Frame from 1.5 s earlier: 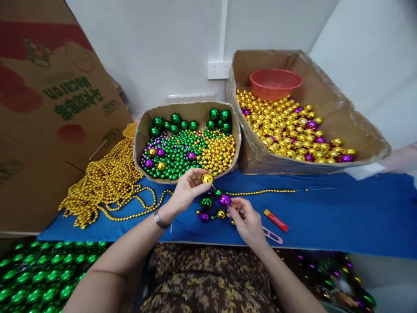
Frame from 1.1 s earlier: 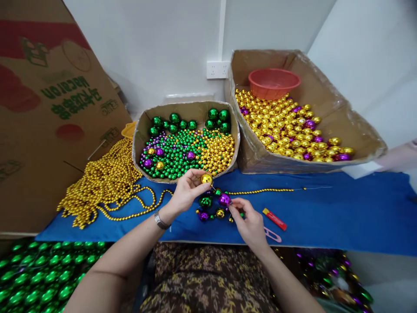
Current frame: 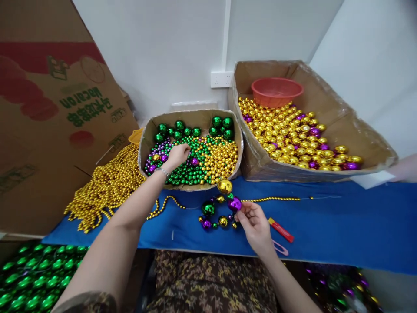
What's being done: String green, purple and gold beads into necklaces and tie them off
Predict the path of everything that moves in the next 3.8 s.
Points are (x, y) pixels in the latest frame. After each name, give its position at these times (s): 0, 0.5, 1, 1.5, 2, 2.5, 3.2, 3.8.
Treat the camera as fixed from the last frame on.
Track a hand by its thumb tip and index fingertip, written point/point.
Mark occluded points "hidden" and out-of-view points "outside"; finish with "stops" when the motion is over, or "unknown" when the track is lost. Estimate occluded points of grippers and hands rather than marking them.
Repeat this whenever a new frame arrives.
green, purple and gold bead strand: (216, 219) (215, 222) (215, 220) (215, 220) (216, 221) (224, 221) (220, 221) (218, 209)
long beading needle: (229, 195) (226, 195) (229, 196) (220, 195) (224, 197) (247, 207) (251, 195) (287, 185)
large gold bead: (225, 187) (220, 187) (221, 187) (213, 187) (215, 187) (243, 205) (233, 216) (225, 226)
small purple bead: hidden hidden hidden (200, 170) (208, 178) hidden hidden hidden
left hand: (188, 151)/(190, 151) (190, 155)/(192, 152) (194, 152)/(194, 149) (201, 169)/(202, 167) (210, 176)/(208, 174) (244, 199)/(242, 198) (258, 188)/(257, 188) (242, 233)/(248, 212)
right hand: (239, 211)/(241, 206) (238, 210)/(238, 205) (241, 213)/(241, 207) (235, 212)/(235, 204) (240, 212)/(239, 204) (257, 220)/(255, 212) (249, 206)/(241, 203) (282, 202)/(272, 196)

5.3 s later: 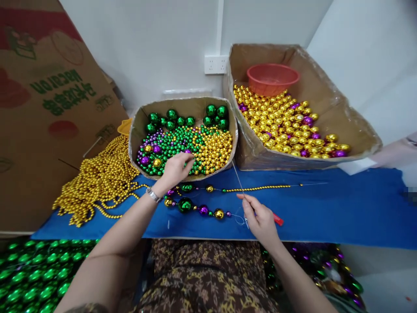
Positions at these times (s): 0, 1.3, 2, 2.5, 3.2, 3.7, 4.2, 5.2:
long beading needle: (238, 178) (239, 176) (221, 176) (217, 184) (217, 186) (218, 187) (221, 194) (225, 195)
large green bead: hidden (194, 118) (197, 141) (199, 159) (202, 162) (204, 165) (212, 178) (220, 184)
large purple bead: (188, 153) (193, 172) stops
left hand: (194, 162)/(196, 158) (201, 122)/(198, 116) (192, 134)/(195, 136) (193, 150)/(200, 154) (195, 155)/(201, 159) (200, 162)/(201, 160) (211, 178)/(207, 170) (219, 187)/(217, 175)
right hand: (244, 201)/(237, 195) (247, 196)/(241, 191) (229, 192)/(222, 186) (229, 202)/(221, 196) (230, 205)/(221, 200) (230, 204)/(222, 200) (231, 205)/(223, 203) (232, 204)/(225, 204)

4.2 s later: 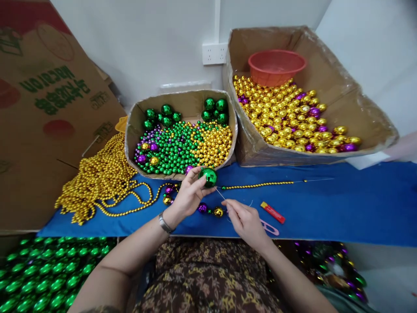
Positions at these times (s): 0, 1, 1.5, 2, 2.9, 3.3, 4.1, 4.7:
long beading needle: (219, 193) (223, 194) (220, 178) (216, 176) (225, 188) (233, 187) (214, 183) (214, 186)
large green bead: (208, 177) (217, 184) (227, 188) (224, 189) (228, 193) (232, 199) hidden hidden
small gold bead: hidden hidden hidden (208, 161) (220, 183) hidden hidden hidden
left hand: (207, 178)/(204, 168) (215, 187)/(215, 174) (198, 152)/(200, 153) (207, 159)/(209, 158) (221, 181)/(221, 178) (225, 183)/(229, 183) (197, 171)/(201, 164) (198, 175)/(199, 164)
right hand: (229, 205)/(221, 202) (230, 203)/(223, 204) (234, 201)/(229, 204) (233, 202)/(228, 207) (235, 203)/(231, 206) (244, 197)/(239, 185) (230, 202)/(222, 197) (230, 203)/(224, 198)

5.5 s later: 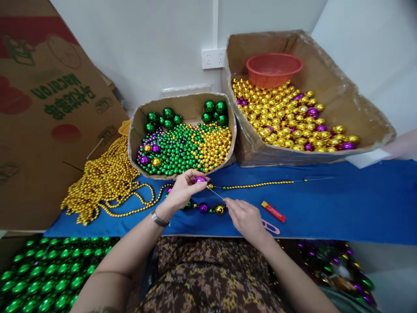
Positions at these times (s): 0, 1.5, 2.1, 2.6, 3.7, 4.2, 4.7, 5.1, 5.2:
large purple bead: (201, 180) (200, 181) (200, 180) (200, 180) (201, 184) (204, 184) (192, 175) stops
left hand: (207, 183)/(204, 176) (208, 184)/(204, 176) (207, 182)/(204, 176) (207, 181)/(205, 176) (199, 184)/(207, 176) (206, 188)/(211, 175) (191, 171)/(194, 166) (186, 167)/(195, 168) (186, 167)/(195, 168)
right hand: (229, 204)/(224, 200) (227, 206)/(219, 203) (227, 207)/(219, 204) (223, 210)/(215, 206) (235, 206)/(227, 198) (239, 200)/(230, 195) (235, 206)/(227, 202) (230, 209)/(223, 206) (230, 208)/(223, 206)

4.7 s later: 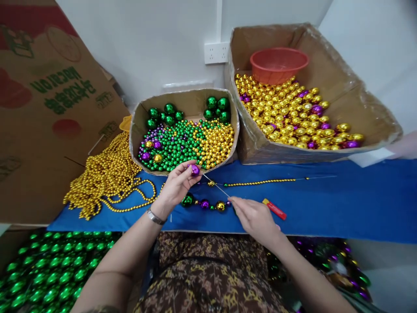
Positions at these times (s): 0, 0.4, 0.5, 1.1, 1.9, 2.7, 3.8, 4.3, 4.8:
large purple bead: (195, 170) (194, 169) (194, 170) (201, 176) (202, 178) (203, 176) (169, 156) stops
large purple bead: (158, 145) (158, 145) (158, 145) (158, 145) (158, 145) (158, 145) (160, 141) (193, 165) (195, 166)
left hand: (193, 167)/(196, 162) (189, 163)/(197, 164) (189, 163)/(198, 164) (198, 172)/(204, 169) (200, 176)/(204, 170) (201, 175)/(206, 167) (168, 144)/(167, 138) (188, 158)/(193, 158) (188, 157)/(197, 163)
right hand: (237, 202)/(229, 198) (232, 205)/(225, 202) (232, 205)/(225, 202) (229, 203)/(222, 199) (230, 205)/(223, 199) (228, 203)/(219, 199) (230, 200)/(223, 195) (229, 202)/(220, 197) (228, 203)/(220, 199)

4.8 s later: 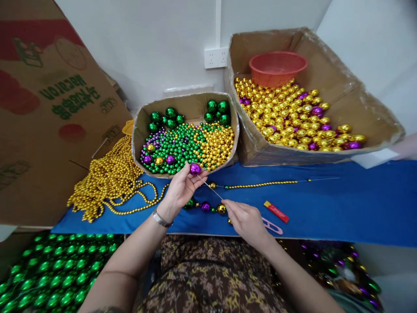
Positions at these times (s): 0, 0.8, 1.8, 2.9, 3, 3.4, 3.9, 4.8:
long beading needle: (214, 190) (219, 195) (212, 181) (216, 181) (213, 180) (207, 183) (205, 183) (209, 185)
large purple bead: (195, 169) (209, 183) (222, 193) (225, 192) (224, 193) (218, 195) stops
small green bead: hidden hidden (201, 168) (214, 178) (216, 184) (211, 186) stops
large gold bead: (159, 161) (159, 161) (159, 161) hidden hidden (182, 166) (190, 172) (201, 178)
left hand: (188, 160)/(198, 166) (203, 177)/(208, 174) (200, 168)/(202, 164) (184, 167)/(181, 152) (171, 162)/(169, 153) (179, 165)/(183, 157) (188, 167)/(192, 163) (203, 179)/(202, 172)

